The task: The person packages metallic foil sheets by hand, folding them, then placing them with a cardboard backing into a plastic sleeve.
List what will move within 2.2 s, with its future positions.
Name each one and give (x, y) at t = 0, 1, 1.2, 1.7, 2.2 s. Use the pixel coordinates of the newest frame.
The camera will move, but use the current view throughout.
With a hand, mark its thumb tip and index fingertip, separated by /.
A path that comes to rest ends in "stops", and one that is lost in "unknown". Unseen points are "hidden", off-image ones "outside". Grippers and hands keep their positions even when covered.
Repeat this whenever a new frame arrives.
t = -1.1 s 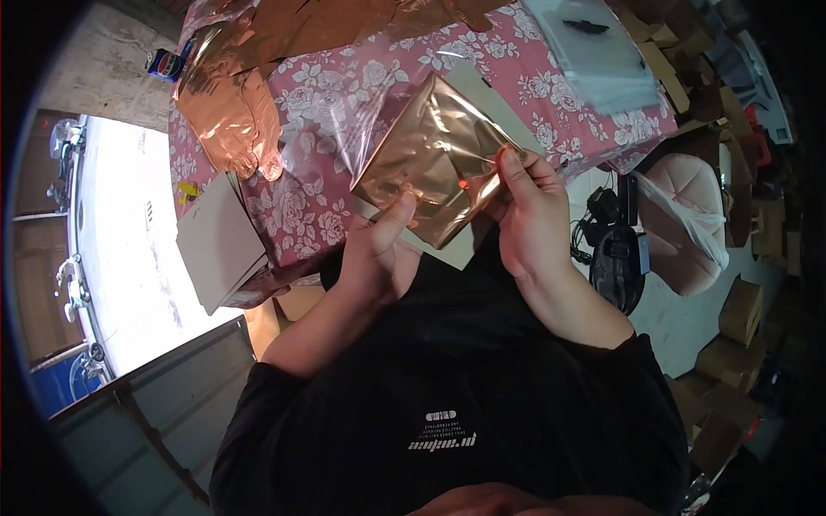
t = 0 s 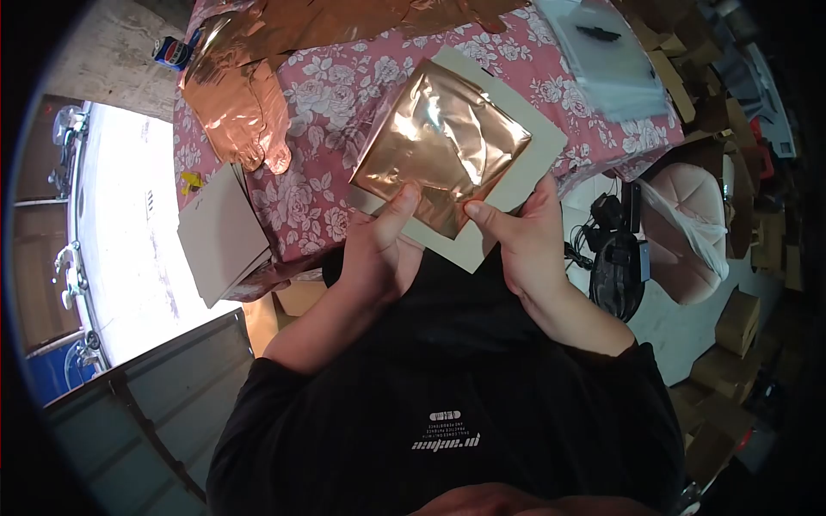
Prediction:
folded gold foil sheet: (441, 148) (427, 139) (433, 132) (447, 157) (466, 203)
square cardboard backing: (457, 159) (445, 149) (450, 144) (461, 155) (477, 189)
clear plastic sleeve: (374, 129) (356, 113) (329, 118) (355, 141) (353, 196)
left hand: (411, 190)/(412, 155) (407, 181)/(418, 149) (396, 176)/(407, 145) (337, 176)/(356, 139) (349, 197)/(355, 156)
right hand: (468, 206)/(495, 160) (485, 169)/(493, 148) (490, 165)/(495, 141) (507, 175)/(516, 142) (527, 205)/(530, 183)

